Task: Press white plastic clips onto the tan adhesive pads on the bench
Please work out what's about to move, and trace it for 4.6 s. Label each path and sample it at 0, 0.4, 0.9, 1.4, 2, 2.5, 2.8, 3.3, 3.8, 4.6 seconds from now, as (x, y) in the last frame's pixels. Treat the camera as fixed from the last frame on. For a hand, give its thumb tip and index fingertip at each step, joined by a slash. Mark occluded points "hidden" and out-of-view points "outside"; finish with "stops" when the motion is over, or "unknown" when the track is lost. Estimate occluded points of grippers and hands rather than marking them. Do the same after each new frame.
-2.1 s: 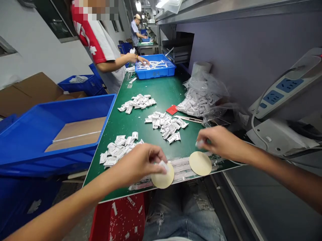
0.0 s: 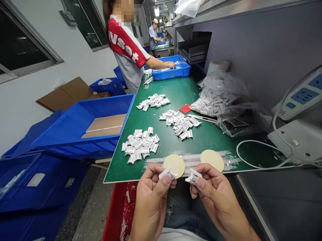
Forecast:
white plastic clip: (167, 174) (161, 176) (130, 142) hidden hidden hidden hidden hidden hidden hidden
white plastic clip: (193, 177) (184, 181) (155, 140) hidden hidden hidden hidden hidden hidden hidden
white plastic clip: hidden hidden hidden hidden hidden hidden hidden (168, 139) (159, 147) (175, 161)
white plastic clip: hidden hidden hidden hidden hidden hidden hidden (189, 134) (204, 133) (207, 160)
left hand: (170, 171)/(163, 170) (162, 176)/(158, 174) (135, 138)/(135, 137) (119, 158)/(122, 151) (124, 155)/(119, 150) (163, 147)/(159, 139) unknown
right hand: (196, 178)/(194, 172) (187, 183)/(185, 176) (155, 142)/(155, 140) (161, 193)/(157, 185) outside outside/(219, 217) (207, 163)/(200, 154) (195, 136)/(188, 138) (205, 135)/(198, 128) (212, 159)/(206, 157)

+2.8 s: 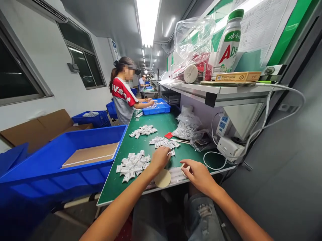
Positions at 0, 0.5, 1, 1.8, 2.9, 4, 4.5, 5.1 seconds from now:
white plastic clip: hidden (158, 155) (152, 161) (164, 172) (164, 171) (165, 169) (167, 166) (165, 169)
white plastic clip: hidden (173, 152) (182, 149) (186, 169) (184, 166) (184, 164) (184, 162) (184, 167)
right hand: (184, 167)/(180, 163) (177, 153)/(172, 155) (182, 150)/(178, 146) (189, 167)/(185, 167) (188, 166)/(188, 170) stops

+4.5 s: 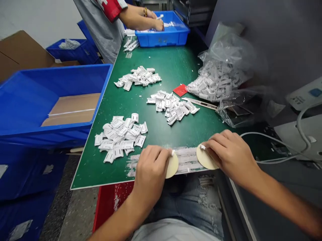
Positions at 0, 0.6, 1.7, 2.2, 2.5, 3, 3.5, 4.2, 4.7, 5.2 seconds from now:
white plastic clip: (173, 153) (170, 158) hidden (166, 168) (166, 173) (168, 160) (173, 153) (166, 171) (165, 177) (166, 173)
white plastic clip: (203, 147) (201, 155) (204, 161) (206, 163) (206, 169) (201, 155) (201, 150) (205, 167) stops
left hand: (166, 166)/(168, 169) (164, 166)/(167, 169) (163, 158)/(171, 155) (158, 168)/(167, 161) (160, 168)/(168, 162) (162, 169)/(168, 166) (164, 166)/(167, 166) stops

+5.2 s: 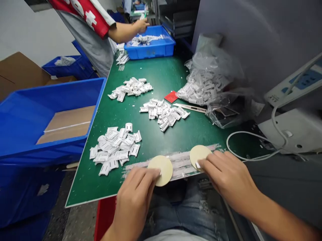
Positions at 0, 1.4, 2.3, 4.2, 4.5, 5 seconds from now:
white plastic clip: (159, 173) (133, 161) (158, 166) hidden (124, 129) (112, 141)
white plastic clip: (198, 165) (205, 155) (200, 160) (208, 122) (174, 143) (148, 147)
left hand: (158, 165)/(162, 166) (134, 167)/(131, 152) (154, 157)/(158, 157) (144, 137)/(150, 141) (126, 128)/(129, 124) (109, 140)/(116, 136)
right hand: (202, 153)/(201, 159) (209, 156)/(203, 144) (198, 147)/(198, 149) (204, 130)/(207, 130) (172, 142)/(174, 137) (147, 139)/(149, 140)

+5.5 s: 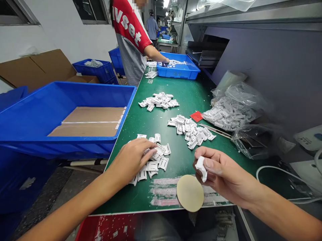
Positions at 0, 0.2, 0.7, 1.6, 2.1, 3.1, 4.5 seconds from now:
white plastic clip: (201, 168) (185, 167) (192, 144) hidden hidden hidden hidden
white plastic clip: hidden hidden hidden (208, 169) (209, 188) (184, 186) (192, 198)
white plastic clip: hidden hidden hidden (216, 166) (217, 191) (249, 206) (232, 195)
left hand: (156, 150)/(158, 149) (155, 148)/(157, 145) (177, 134)/(177, 131) (211, 176)/(213, 160) (214, 197)/(212, 189) (187, 189)/(180, 179) (189, 192)/(190, 190)
right hand: (205, 161)/(198, 161) (188, 163)/(185, 160) (197, 150)/(186, 144) (225, 171)/(211, 171) (220, 197)/(215, 194) (245, 203)/(240, 197) (236, 185)/(237, 193)

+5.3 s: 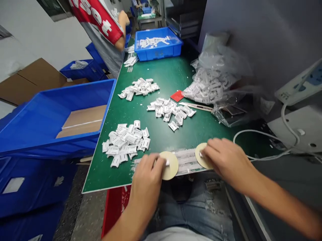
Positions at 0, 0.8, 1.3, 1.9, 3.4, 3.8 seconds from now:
white plastic clip: (167, 163) (132, 169) (164, 163) (168, 158) (166, 171) (169, 165)
white plastic clip: (201, 154) (225, 154) (204, 155) (200, 150) (205, 165) (204, 158)
left hand: (160, 167)/(167, 165) (139, 173)/(137, 164) (159, 170)/(164, 164) (161, 166)/(166, 167) (163, 165)/(167, 166) (165, 164)/(168, 166)
right hand: (208, 151)/(210, 158) (225, 159)/(219, 149) (212, 159)/(205, 156) (211, 155)/(208, 159) stops

